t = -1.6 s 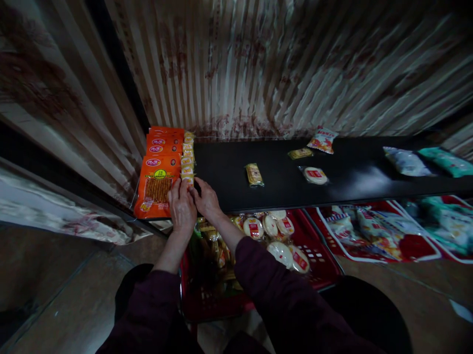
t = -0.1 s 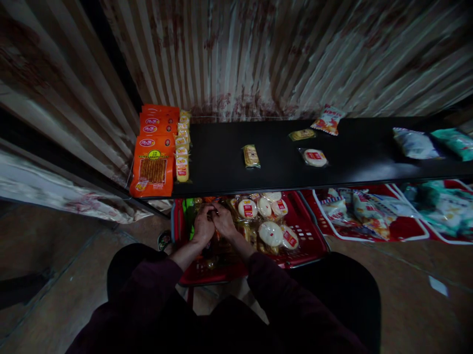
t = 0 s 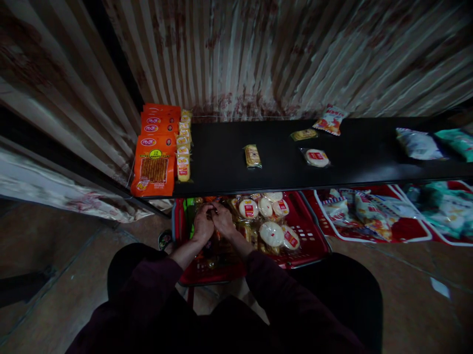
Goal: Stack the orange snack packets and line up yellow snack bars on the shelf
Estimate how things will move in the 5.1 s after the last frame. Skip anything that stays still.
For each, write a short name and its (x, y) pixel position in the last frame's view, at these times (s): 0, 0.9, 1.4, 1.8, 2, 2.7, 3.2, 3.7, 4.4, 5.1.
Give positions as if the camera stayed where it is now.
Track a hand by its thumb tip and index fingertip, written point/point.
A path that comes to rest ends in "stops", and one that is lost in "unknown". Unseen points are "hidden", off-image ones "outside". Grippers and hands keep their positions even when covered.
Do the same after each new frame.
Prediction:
yellow snack bar with red label: hidden hidden (210, 210) (211, 210) (213, 210) (222, 212) (230, 212) (235, 216) (231, 199) (234, 192)
left hand: (209, 218)/(215, 208) (204, 212)/(204, 203) (208, 210)/(209, 202) (211, 209)/(211, 203) (208, 208)/(209, 201) (217, 204)/(217, 201) (222, 212)/(226, 205) (232, 229)/(229, 220) (231, 214)/(226, 208) (233, 204)/(230, 200)
right hand: (213, 211)/(206, 205) (213, 217)/(208, 205) (217, 214)/(213, 210) (216, 219)/(214, 213) (216, 219)/(213, 213) (227, 214)/(223, 206) (236, 206)/(236, 201) (242, 196)/(234, 198) (239, 195)/(232, 198) (239, 194)/(234, 188)

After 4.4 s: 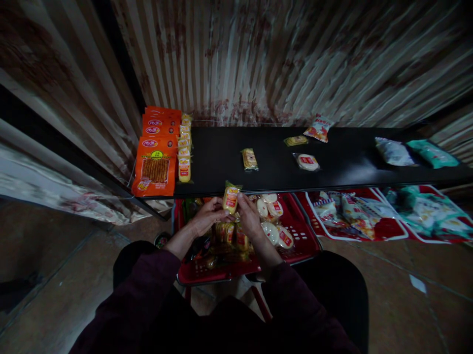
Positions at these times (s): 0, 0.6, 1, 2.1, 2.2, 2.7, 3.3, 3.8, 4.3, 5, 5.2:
yellow snack bar with red label: (231, 199) (234, 192) (230, 187) (221, 182) (221, 181) (220, 176) (222, 164) (218, 153) (216, 150) stops
left hand: (231, 213)/(226, 207) (233, 204)/(230, 200) (228, 200)/(221, 189) (217, 190)/(216, 181) (217, 188)/(214, 181) (222, 186)/(222, 180) (220, 171)/(222, 170) (218, 159)/(219, 151) (217, 159)/(214, 148) (216, 159)/(211, 151) (216, 163)/(213, 150)
right hand: (239, 195)/(231, 199) (239, 194)/(233, 189) (235, 193)/(234, 182) (229, 192)/(229, 180) (228, 192)/(231, 179) (230, 191)/(224, 181) (228, 178)/(223, 167) (229, 165)/(224, 154) (225, 161)/(221, 153) (219, 156)/(215, 153) (216, 157)/(213, 155)

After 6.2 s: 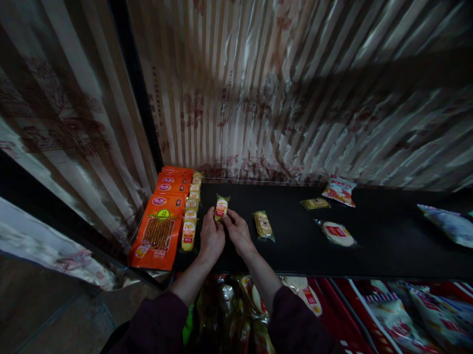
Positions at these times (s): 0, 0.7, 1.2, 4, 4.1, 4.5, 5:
yellow snack bar with red label: (221, 208) (218, 195) (213, 184) (206, 181) stops
left hand: (219, 223)/(217, 208) (215, 202)/(215, 197) (215, 190)/(215, 187) (226, 203)/(228, 199) (225, 208)/(227, 204) (231, 246)/(234, 234) (234, 319)/(234, 293)
right hand: (224, 215)/(220, 210) (221, 201)/(221, 197) (218, 191)/(217, 188) unknown

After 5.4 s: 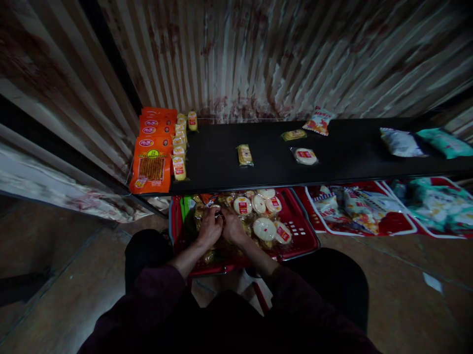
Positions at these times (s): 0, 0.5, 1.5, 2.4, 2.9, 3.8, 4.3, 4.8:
yellow snack bar with red label: hidden hidden (217, 218) (221, 212) (224, 210) (219, 198) (219, 193) (216, 189)
left hand: (218, 218)/(222, 211) (217, 228)/(221, 216) (214, 208)/(216, 207) (218, 210)/(218, 206) (221, 209)/(218, 203) (213, 198)/(213, 196) (216, 197)/(217, 193) (222, 199)/(216, 190)
right hand: (223, 220)/(216, 211) (222, 225)/(219, 220) (220, 213)/(219, 208) (224, 210)/(223, 205) (230, 210)/(228, 203) (227, 204)/(227, 193) (225, 199)/(225, 189) (224, 195)/(221, 185)

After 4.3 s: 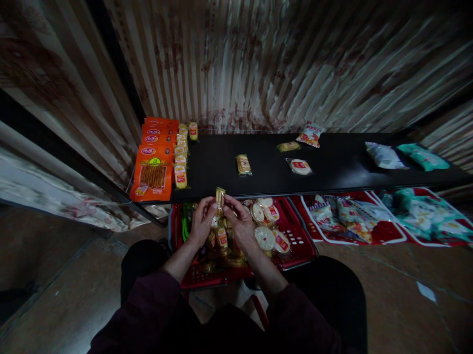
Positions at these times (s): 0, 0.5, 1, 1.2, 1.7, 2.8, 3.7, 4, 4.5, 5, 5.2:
yellow snack bar with red label: (220, 202) (217, 197) (215, 195) (215, 194) (214, 188) (216, 172) (210, 166) (210, 166) (208, 164) stops
left hand: (216, 205)/(217, 201) (222, 207)/(216, 198) (215, 202)/(213, 196) (213, 200)/(213, 195) (212, 193)/(214, 188) (216, 183)/(216, 180) (211, 176)/(209, 171) (209, 177)/(208, 169) (209, 174)/(206, 166) stops
right hand: (225, 208)/(225, 197) (224, 204)/(221, 194) (225, 199)/(222, 192) (225, 199)/(221, 191) (224, 195)/(218, 186) (218, 184)/(217, 173) (221, 174)/(215, 171) (219, 171)/(215, 168) (212, 167)/(211, 168) (212, 170)/(208, 168) (212, 169)/(209, 164)

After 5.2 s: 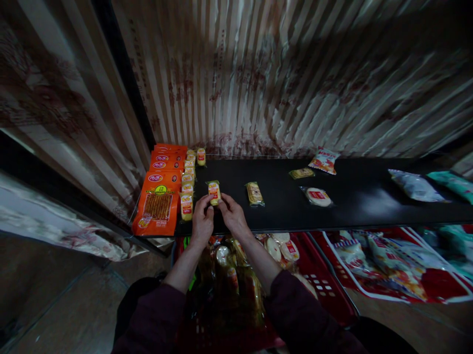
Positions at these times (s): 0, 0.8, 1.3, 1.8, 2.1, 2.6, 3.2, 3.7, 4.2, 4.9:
yellow snack bar with red label: (214, 193) (210, 183) (208, 176) (205, 171) (205, 168) (203, 163) stops
left hand: (214, 208)/(214, 197) (212, 198)/(209, 187) (210, 186)/(208, 177) (208, 179)/(205, 172) (207, 175)/(205, 170) (207, 169)/(205, 166) stops
right hand: (219, 200)/(216, 194) (215, 192)/(212, 187) (212, 185)/(209, 180) (210, 180)/(208, 176) (209, 178)/(208, 174) (209, 173)/(208, 170) (208, 171)/(206, 169) (207, 171)/(206, 162) stops

